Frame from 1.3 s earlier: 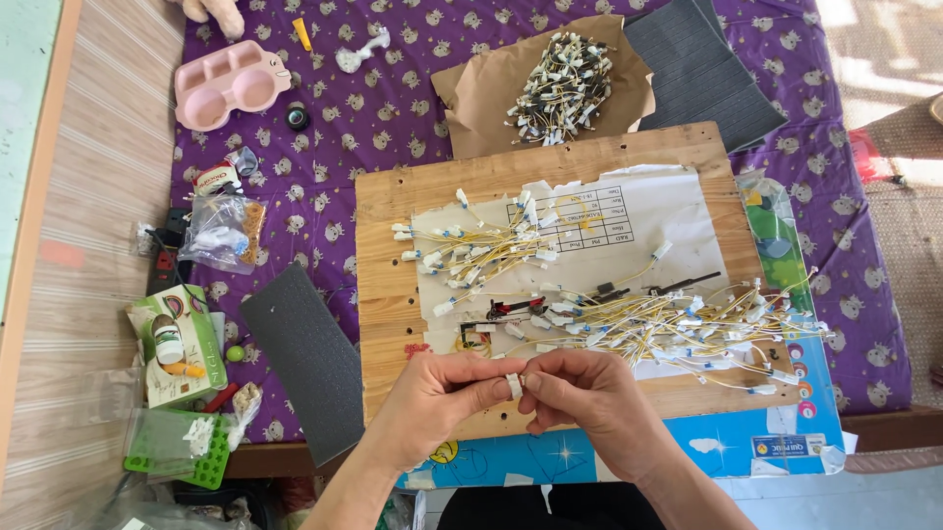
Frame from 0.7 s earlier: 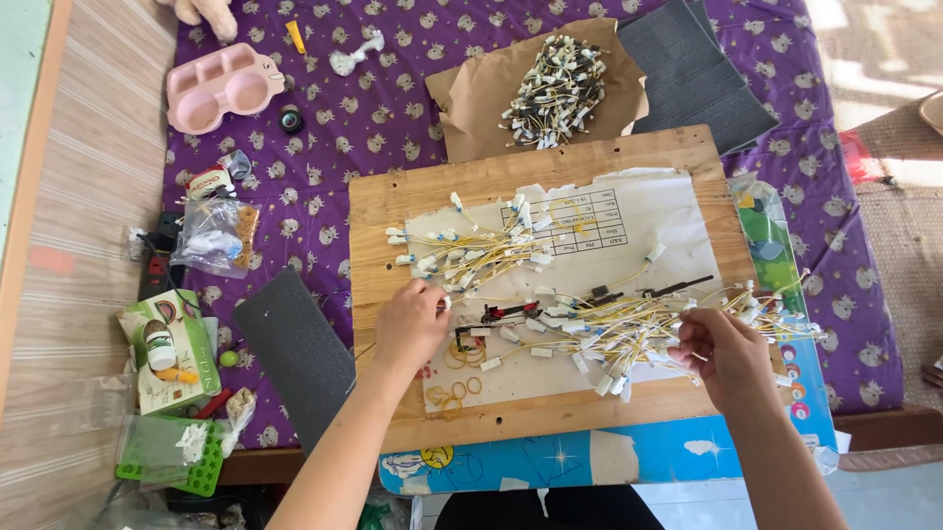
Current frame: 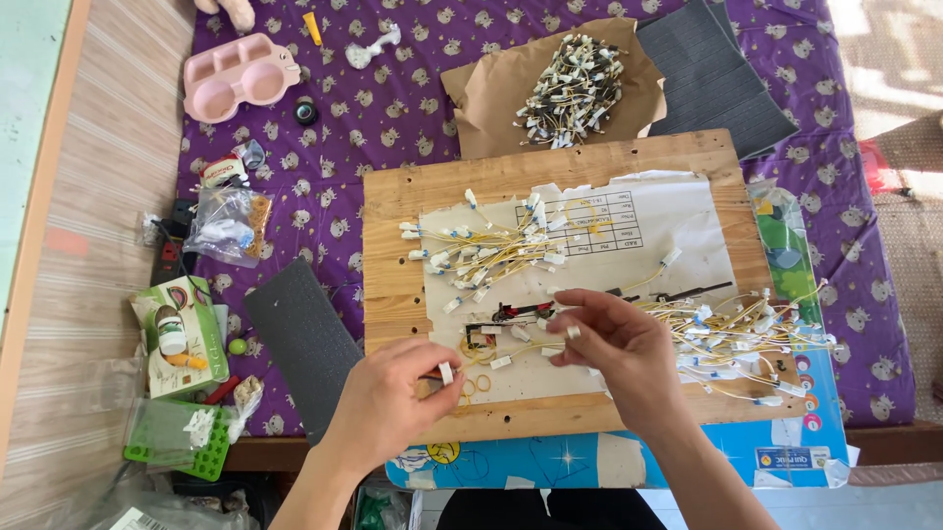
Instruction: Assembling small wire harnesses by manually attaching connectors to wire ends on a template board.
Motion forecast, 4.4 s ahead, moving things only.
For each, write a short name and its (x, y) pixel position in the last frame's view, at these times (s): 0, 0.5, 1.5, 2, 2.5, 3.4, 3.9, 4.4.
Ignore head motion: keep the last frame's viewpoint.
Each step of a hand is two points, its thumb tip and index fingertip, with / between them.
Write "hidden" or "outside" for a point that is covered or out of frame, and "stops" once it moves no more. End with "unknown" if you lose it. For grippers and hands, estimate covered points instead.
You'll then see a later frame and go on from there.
white connector with red and black wires: (443, 374) (426, 370) (486, 400) (483, 439) (486, 438) (526, 363) (502, 264) (449, 398)
yellow wire with white ends: (536, 346) (500, 415) (508, 413) (476, 384) (474, 382) (488, 362) hidden hidden
yellow wire with white ends: hidden hidden hidden hidden hidden hidden (723, 313) (506, 366)
left hand: (463, 380)/(461, 374) (425, 374)/(434, 371) (512, 399)/(526, 387) (519, 407)/(523, 400) (522, 411)/(532, 399) (537, 387)/(540, 362) (501, 272)/(504, 269) (488, 405)/(488, 411)
right hand: (569, 328)/(558, 299) (528, 401)/(514, 392) (519, 392)/(503, 399) (532, 400)/(522, 400) (535, 402)/(527, 413) (577, 392)/(565, 385) (730, 310)/(723, 312) (515, 369)/(510, 370)

